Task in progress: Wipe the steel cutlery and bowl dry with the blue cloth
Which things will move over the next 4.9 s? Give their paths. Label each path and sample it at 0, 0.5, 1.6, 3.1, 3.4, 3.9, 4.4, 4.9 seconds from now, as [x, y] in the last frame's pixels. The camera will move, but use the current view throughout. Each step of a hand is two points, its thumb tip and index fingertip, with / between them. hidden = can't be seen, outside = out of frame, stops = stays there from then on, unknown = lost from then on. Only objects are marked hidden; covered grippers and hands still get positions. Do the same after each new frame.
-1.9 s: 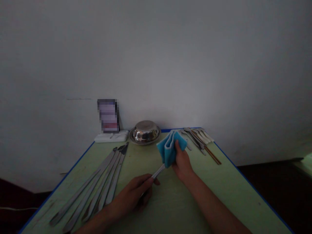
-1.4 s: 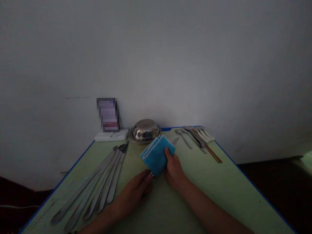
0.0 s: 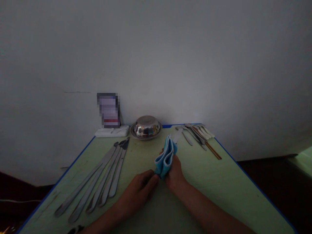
blue cloth: [166, 157] [188, 142] [186, 138] [184, 137] [184, 138] [182, 139] [158, 158] [176, 145]
steel table knife: [165, 159] [174, 163] [176, 159] [175, 160] [176, 160] [174, 162] [163, 160] [171, 164]
left hand: [160, 175]/[156, 187] [162, 183]/[156, 196] [160, 180]/[157, 193] [162, 182]/[155, 196] [161, 183]/[155, 196] [161, 182]/[155, 195] [159, 178]/[152, 192] [162, 184]/[156, 195]
right hand: [168, 148]/[167, 153] [187, 138]/[187, 142] [197, 133]/[189, 132] [199, 132]/[190, 127] [197, 132]/[189, 130] [192, 134]/[187, 135] [170, 145]/[164, 148] [185, 138]/[178, 139]

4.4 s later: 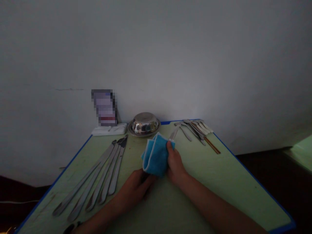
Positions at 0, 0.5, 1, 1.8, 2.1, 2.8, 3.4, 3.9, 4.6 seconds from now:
blue cloth: [156, 155] [175, 141] [160, 147] [157, 150] [182, 138] [175, 152] [191, 141] [178, 144] [160, 150]
steel table knife: [162, 157] [170, 160] [164, 151] [162, 159] [169, 159] [166, 163] [172, 161] [164, 163] [160, 162]
left hand: [158, 175]/[151, 189] [161, 180]/[156, 191] [160, 178]/[159, 175] [158, 174]/[157, 177] [157, 180]/[161, 173] [159, 187]/[166, 188] [155, 180]/[152, 199] [158, 186]/[144, 199] [157, 181]/[145, 195]
right hand: [169, 141]/[163, 145] [183, 134]/[176, 135] [165, 140]/[162, 139] [164, 141]/[161, 142] [184, 133]/[181, 133] [173, 140]/[171, 146] [194, 129]/[190, 133] unknown

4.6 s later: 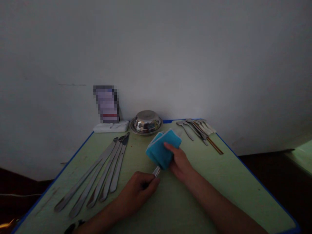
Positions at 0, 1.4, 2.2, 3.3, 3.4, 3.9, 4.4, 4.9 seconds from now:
blue cloth: [162, 148] [178, 139] [187, 135] [175, 152] [174, 154] [191, 144] [177, 152] [185, 147]
steel table knife: [163, 161] [171, 161] [174, 161] [166, 161] [168, 160] [174, 164] [169, 161] [173, 165]
left hand: [160, 180]/[147, 194] [160, 186]/[147, 199] [161, 188]/[148, 200] [164, 182]/[155, 197] [165, 183]/[155, 197] [164, 186]/[152, 203] [166, 180]/[155, 196] [168, 188]/[157, 204]
right hand: [167, 142]/[165, 140] [181, 133]/[180, 131] [193, 130]/[186, 128] unknown

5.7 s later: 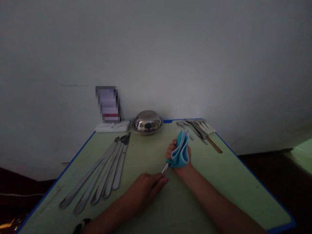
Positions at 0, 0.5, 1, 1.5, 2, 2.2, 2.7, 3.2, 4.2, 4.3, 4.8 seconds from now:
blue cloth: [180, 151] [196, 141] [173, 157] [205, 136] [188, 135] [186, 134] [173, 151] [185, 141] [179, 152] [173, 155] [187, 144]
steel table knife: [170, 161] [178, 161] [167, 162] [178, 162] [176, 160] [175, 160] [165, 161] [171, 161] [166, 164] [164, 163] [172, 163]
left hand: [166, 181]/[162, 193] [169, 186]/[162, 199] [165, 182]/[161, 192] [167, 186]/[159, 199] [166, 185]/[158, 199] [166, 185]/[157, 199] [163, 177]/[155, 192] [163, 182]/[152, 195] [162, 183]/[150, 194] [162, 183]/[151, 193] [164, 190]/[152, 200]
right hand: [182, 135]/[176, 145] [199, 131]/[194, 135] [174, 139]/[170, 149] [211, 126]/[204, 131] [195, 130]/[190, 129] [187, 131]/[186, 129] [174, 142]/[173, 148] [184, 135]/[183, 136] [179, 143]/[175, 145] [175, 144]/[170, 147] [186, 136]/[182, 139]

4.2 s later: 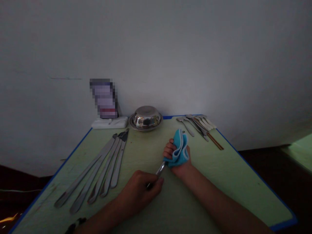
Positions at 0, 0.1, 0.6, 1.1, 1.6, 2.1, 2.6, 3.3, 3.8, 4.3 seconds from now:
blue cloth: [179, 149] [173, 153] [187, 141] [195, 137] [199, 137] [187, 144] [178, 137] [162, 150] [165, 146] hidden
steel table knife: [165, 162] [164, 161] [171, 161] [175, 160] [174, 164] [172, 163] [170, 159] [165, 159] [167, 149] [164, 147]
left hand: [161, 181]/[149, 193] [162, 181]/[150, 192] [164, 189]/[151, 199] [165, 190]/[151, 202] [162, 196]/[150, 208] [164, 194]/[152, 204] [165, 183]/[152, 196] [165, 185]/[171, 181] [159, 165]/[153, 167] [157, 164]/[158, 176]
right hand: [179, 140]/[174, 142] [174, 141]/[170, 144] [187, 133]/[182, 136] [197, 128]/[192, 130] [203, 128]/[198, 133] [188, 132]/[185, 139] [181, 130]/[176, 131] [170, 139]/[164, 143] [170, 138]/[164, 141] unknown

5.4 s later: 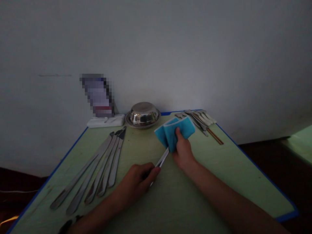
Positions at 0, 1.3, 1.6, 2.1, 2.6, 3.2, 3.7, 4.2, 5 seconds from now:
blue cloth: [174, 133] [186, 126] [160, 139] [173, 127] [175, 124] [171, 126] [155, 137] [157, 136] [172, 128]
steel table knife: [168, 151] [171, 153] [161, 153] [164, 141] [165, 137] [161, 138] [156, 137] [155, 140] [163, 146]
left hand: [160, 169]/[153, 184] [161, 174]/[155, 187] [159, 169]/[154, 181] [153, 160]/[157, 153] [149, 155]/[153, 145] [147, 153]/[154, 155] [145, 153]/[151, 161] [150, 158]/[155, 159] [152, 160]/[159, 157]
right hand: [176, 128]/[172, 129] [187, 123]/[183, 123] [164, 134]/[159, 136] [175, 123]/[171, 124] [174, 124]/[171, 123] [174, 122]/[169, 123] [157, 134]/[153, 138] [157, 134]/[153, 135] [178, 123]/[174, 122]

